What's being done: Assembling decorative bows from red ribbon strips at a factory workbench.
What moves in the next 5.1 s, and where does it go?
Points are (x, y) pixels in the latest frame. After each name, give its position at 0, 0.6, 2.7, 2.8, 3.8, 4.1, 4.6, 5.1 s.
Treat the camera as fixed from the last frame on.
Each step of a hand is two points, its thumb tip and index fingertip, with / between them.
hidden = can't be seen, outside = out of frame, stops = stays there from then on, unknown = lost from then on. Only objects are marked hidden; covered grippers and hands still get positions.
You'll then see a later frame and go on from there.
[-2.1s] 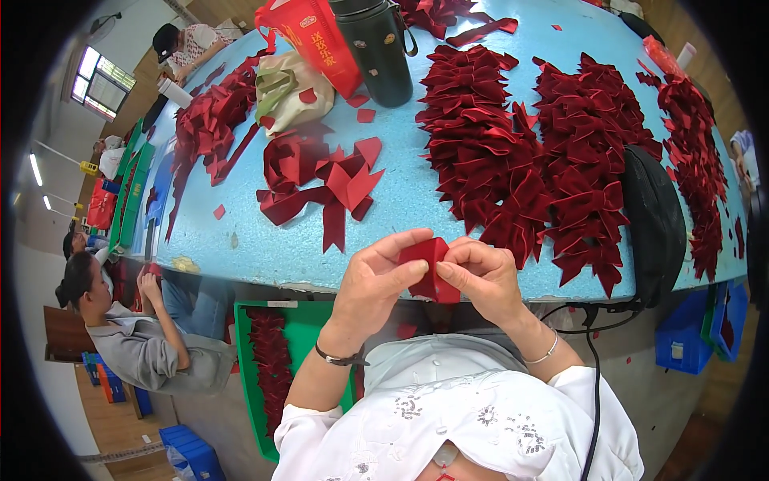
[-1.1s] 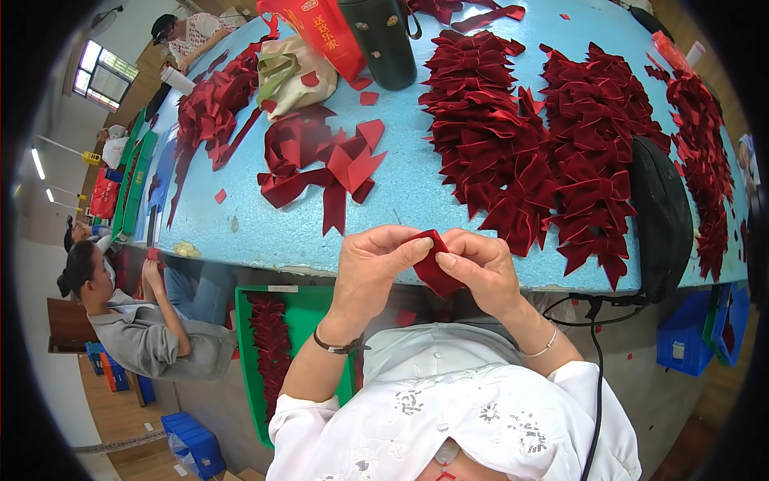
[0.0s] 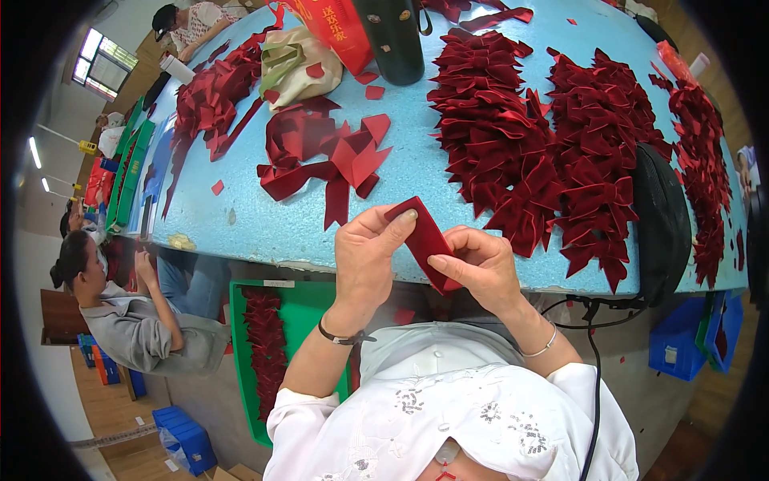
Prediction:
red velvet ribbon strip: (427, 244) (419, 266) (404, 265) (405, 263) (412, 264) (406, 261) (416, 236) (441, 243)
left hand: (406, 215)/(409, 207) (397, 236)/(409, 229) (401, 230)/(412, 236) (397, 228)/(410, 234) (408, 264)/(412, 247) (398, 249)/(403, 238) (390, 218)/(400, 215) (415, 230)/(419, 219)
right hand: (435, 260)/(437, 257) (430, 262)/(428, 251) (432, 302)/(420, 281) (425, 306)/(413, 288) (422, 257)/(429, 254) (425, 248)/(427, 245) (422, 264)/(422, 227) (432, 255)/(431, 237)

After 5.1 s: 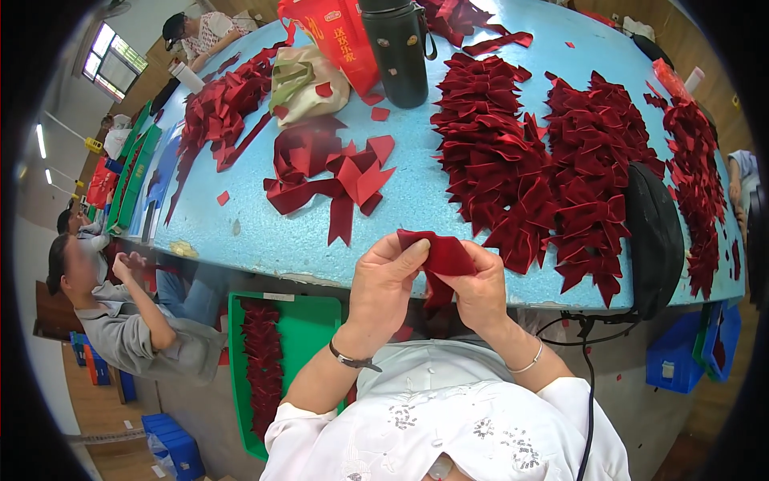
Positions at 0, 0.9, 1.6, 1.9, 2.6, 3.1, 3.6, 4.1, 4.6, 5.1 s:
red velvet ribbon strip: (440, 259) (434, 258) (426, 277) (433, 302) (421, 261) (435, 276) (397, 318) (393, 327) (400, 318) (401, 318)
left hand: (417, 246)/(420, 235) (417, 244)/(425, 241) (420, 266)/(427, 263) (435, 288)/(431, 295) (407, 241)/(417, 244) (413, 263)/(425, 265) (375, 332)/(380, 321) (375, 330)/(383, 320) (391, 325)/(379, 322) (400, 317)/(406, 308)
right hand: (432, 270)/(430, 253) (421, 270)/(427, 261) (452, 286)/(457, 241) (430, 288)/(434, 272) (427, 298)/(433, 257) (418, 290)/(432, 258) (429, 311)/(418, 288) (406, 324)/(401, 307) (397, 313)/(401, 308) (404, 306)/(414, 303)

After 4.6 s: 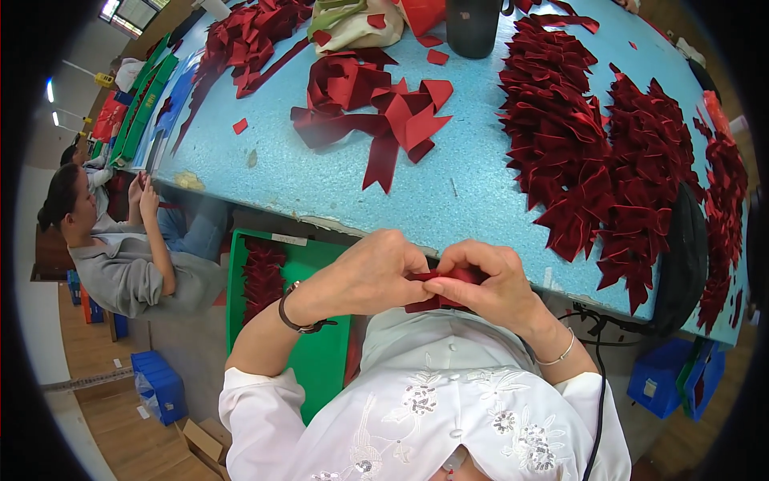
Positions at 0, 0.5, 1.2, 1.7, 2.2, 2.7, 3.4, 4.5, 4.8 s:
red velvet ribbon strip: (440, 286) (442, 287) (448, 277) (443, 275) (437, 270) (440, 268) (436, 263) (383, 203) (380, 201)
left hand: (427, 292)/(412, 286) (442, 287)/(448, 277) (438, 287)/(442, 279) (430, 283)/(431, 278) (427, 269)/(428, 263) (425, 258)/(427, 249) (413, 253)/(413, 246) (303, 205)/(317, 188) (299, 208)/(312, 192)
right hand: (439, 281)/(445, 276) (448, 274)/(459, 272) (448, 272)/(454, 271) (462, 274)/(472, 261) (458, 268)/(463, 259) (457, 265)/(462, 256) (456, 258)/(469, 257) (490, 212)/(482, 198) (501, 214)/(488, 194)

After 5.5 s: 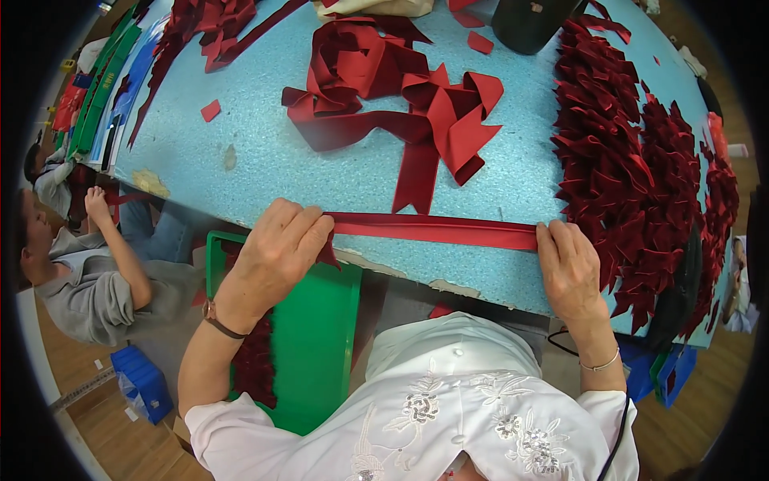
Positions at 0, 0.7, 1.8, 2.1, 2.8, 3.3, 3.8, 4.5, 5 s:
red velvet ribbon strip: (415, 228) (427, 230) (409, 231) (448, 236) (453, 239) (447, 238) (437, 238) (447, 241) (410, 234)
long red ribbon strip with notched end: (387, 120) (387, 120) (387, 120) (387, 120) (387, 120) (387, 120) (387, 120) (387, 120) (395, 135)
left hand: (316, 237)/(326, 220) (316, 235)/(348, 207) (325, 236)/(357, 209) stops
right hand: (549, 250)/(546, 225) (550, 264)/(548, 238) (435, 252)/(424, 223) (371, 291)/(371, 233) (381, 308)/(404, 241) (422, 313)/(465, 251) (490, 306)/(534, 263) (356, 287)/(369, 220) (401, 319)/(421, 248)

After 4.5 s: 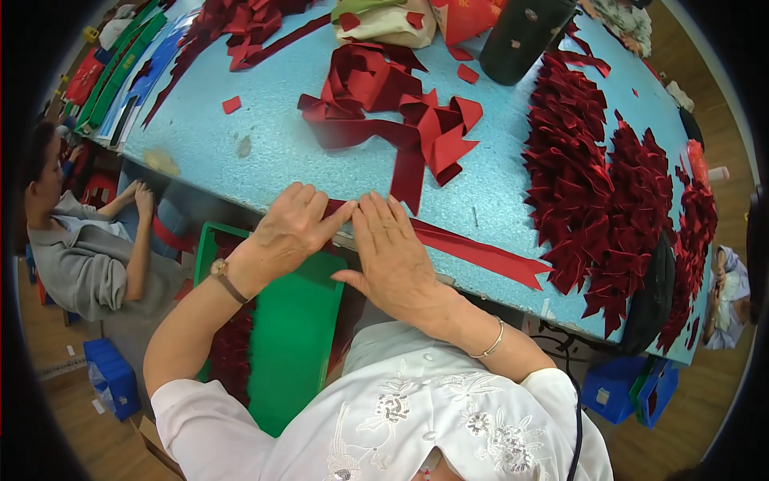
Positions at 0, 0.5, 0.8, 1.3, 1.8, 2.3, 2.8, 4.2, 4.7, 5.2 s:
red velvet ribbon strip: (427, 236) (395, 228) (418, 236) (421, 242) (404, 242) (352, 267) (395, 299) (408, 290) (415, 262) (421, 251)
long red ribbon strip with notched end: (382, 129) (390, 144) (399, 148) (424, 173) stops
left hand: (323, 222)/(348, 200) (314, 223)/(352, 201) (313, 221)/(352, 201) (310, 216)/(350, 199) (296, 240)/(327, 225) (314, 274)/(346, 247) (372, 298)/(383, 270) (404, 284)/(409, 271) (412, 256)/(410, 250) (414, 242)/(420, 236)
right hand: (343, 272)/(361, 211) (381, 308)/(404, 240) (407, 316)/(437, 251) (453, 313)/(487, 267) (442, 220)/(440, 200) (372, 265)/(371, 266) (422, 291)/(419, 291) (436, 281)/(436, 278) (439, 270)/(437, 258) (440, 267)/(436, 252)

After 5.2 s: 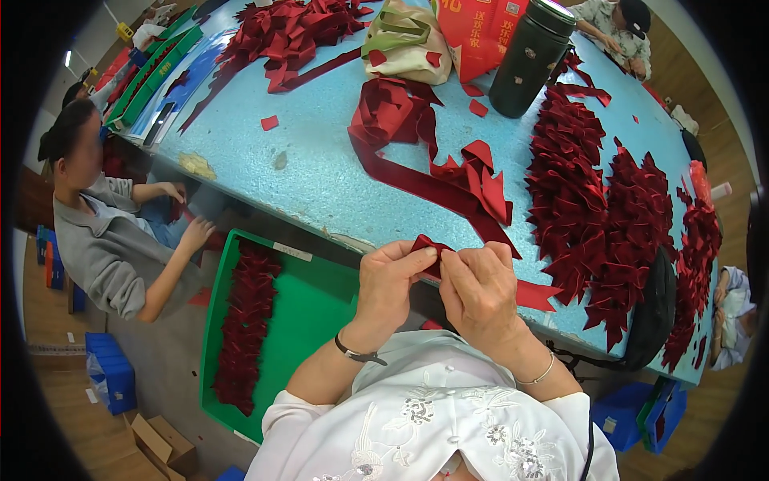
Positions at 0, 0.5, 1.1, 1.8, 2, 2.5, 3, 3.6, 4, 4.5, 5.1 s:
red velvet ribbon strip: (434, 255) (446, 253) (497, 239) (527, 251) (511, 248) (496, 274) (467, 316) (447, 310) (446, 305) (454, 289) (454, 286)
left hand: (428, 248)/(433, 244) (437, 250)/(444, 248) (475, 216)/(476, 206) (531, 236)/(527, 208) (515, 230)/(511, 208) (500, 270)/(496, 252) (465, 328)/(470, 314) (434, 315)/(439, 298) (435, 315)/(435, 298) (454, 295)/(452, 264) (460, 279)/(454, 254)
right hand: (450, 270)/(446, 254) (453, 278)/(452, 254) (492, 283)/(533, 231) (501, 298)/(493, 265) (473, 290)/(474, 264) (458, 256)/(480, 232) (461, 306)/(467, 287) (462, 304)/(456, 295) (463, 303)/(460, 294) (470, 289)/(467, 287) (463, 294)/(463, 286)

